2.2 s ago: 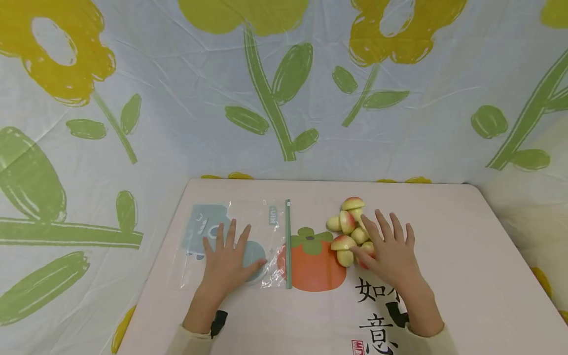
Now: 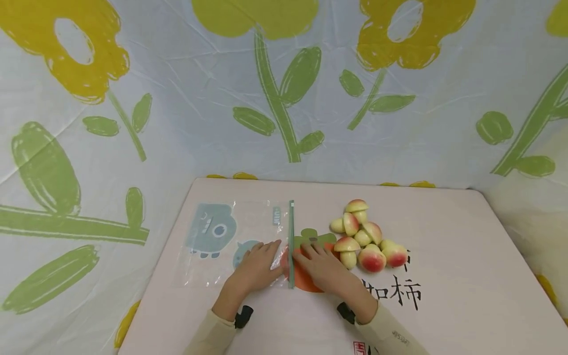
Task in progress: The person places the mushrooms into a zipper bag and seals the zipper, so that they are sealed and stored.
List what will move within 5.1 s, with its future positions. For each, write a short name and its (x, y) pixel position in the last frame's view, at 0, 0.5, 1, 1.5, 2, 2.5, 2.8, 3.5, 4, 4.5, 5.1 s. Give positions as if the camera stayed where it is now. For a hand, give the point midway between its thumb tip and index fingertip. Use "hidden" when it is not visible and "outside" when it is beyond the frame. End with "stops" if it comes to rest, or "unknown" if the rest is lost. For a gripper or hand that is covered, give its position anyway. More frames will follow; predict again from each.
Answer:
left hand: (284, 256) (284, 257) (282, 256) (284, 252) (275, 247) (262, 241) (268, 251) (273, 254) stops
right hand: (303, 262) (298, 258) (300, 258) (299, 261) (299, 261) (300, 261) (299, 261) (297, 262) (297, 262) (298, 256) (336, 238)

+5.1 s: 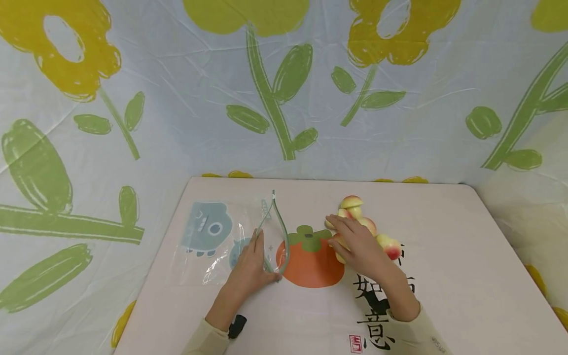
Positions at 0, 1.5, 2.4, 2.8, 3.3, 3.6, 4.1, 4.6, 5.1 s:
yellow toy mushroom with red-tipped cap: (389, 247) (389, 247) (388, 247) (391, 245) (393, 238) (382, 232) (347, 222) (314, 217) (296, 220)
right hand: (330, 233) (396, 240) (393, 243) (398, 241) (401, 234) (390, 229) (352, 222) (317, 217) (297, 221)

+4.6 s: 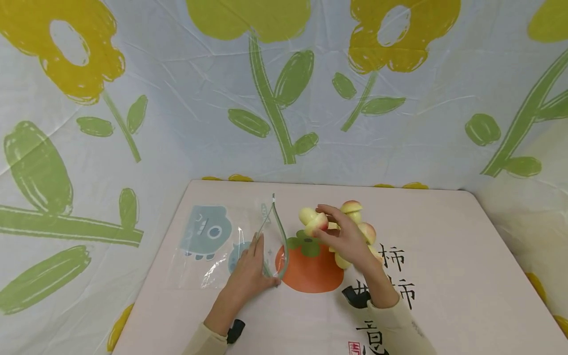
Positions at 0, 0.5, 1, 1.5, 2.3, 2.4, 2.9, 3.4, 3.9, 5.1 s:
yellow toy mushroom with red-tipped cap: (313, 221) (296, 224) (281, 234) (274, 234) (261, 226) stops
right hand: (317, 221) (297, 224) (280, 232) (281, 230) (278, 229) (278, 230) (284, 229) (308, 230) (338, 231) (382, 247)

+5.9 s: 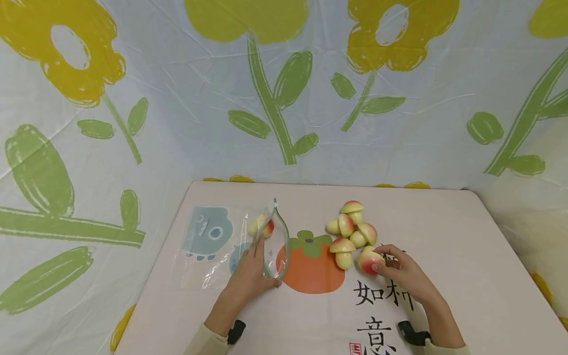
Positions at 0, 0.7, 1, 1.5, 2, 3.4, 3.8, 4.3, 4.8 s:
yellow toy mushroom with red-tipped cap: (371, 260) (370, 253) (352, 251) (323, 242) (290, 238) (272, 230) (271, 228) (267, 228) (266, 228)
right hand: (375, 262) (377, 257) (362, 256) (333, 247) (295, 242) (285, 229) (283, 228) (281, 228) (292, 229)

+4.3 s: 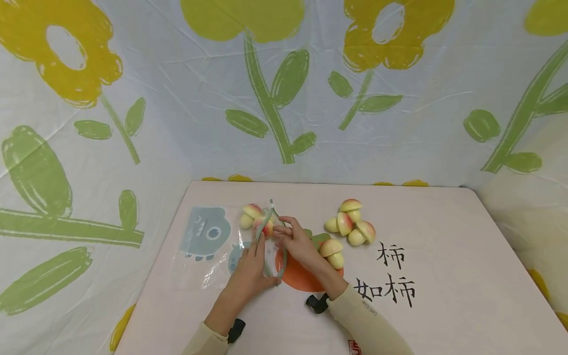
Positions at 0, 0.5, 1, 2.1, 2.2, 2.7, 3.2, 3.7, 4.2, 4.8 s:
right hand: (280, 227) (290, 228) (320, 223) (373, 216) (377, 215) (377, 217) (370, 224) (369, 227) (373, 227) (368, 218)

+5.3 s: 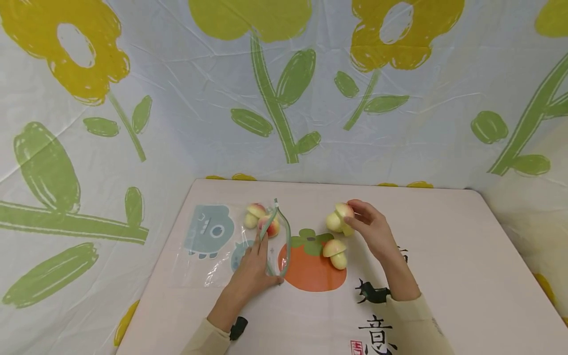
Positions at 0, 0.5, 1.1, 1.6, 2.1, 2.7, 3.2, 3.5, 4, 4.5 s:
yellow toy mushroom with red-tipped cap: (340, 218) (315, 213) (294, 220) (291, 221) (288, 222) (286, 224) (281, 224) (276, 225) (272, 227) (265, 229)
right hand: (349, 211) (321, 208) (298, 214) (298, 216) (295, 218) (294, 222) (293, 224) (288, 229) stops

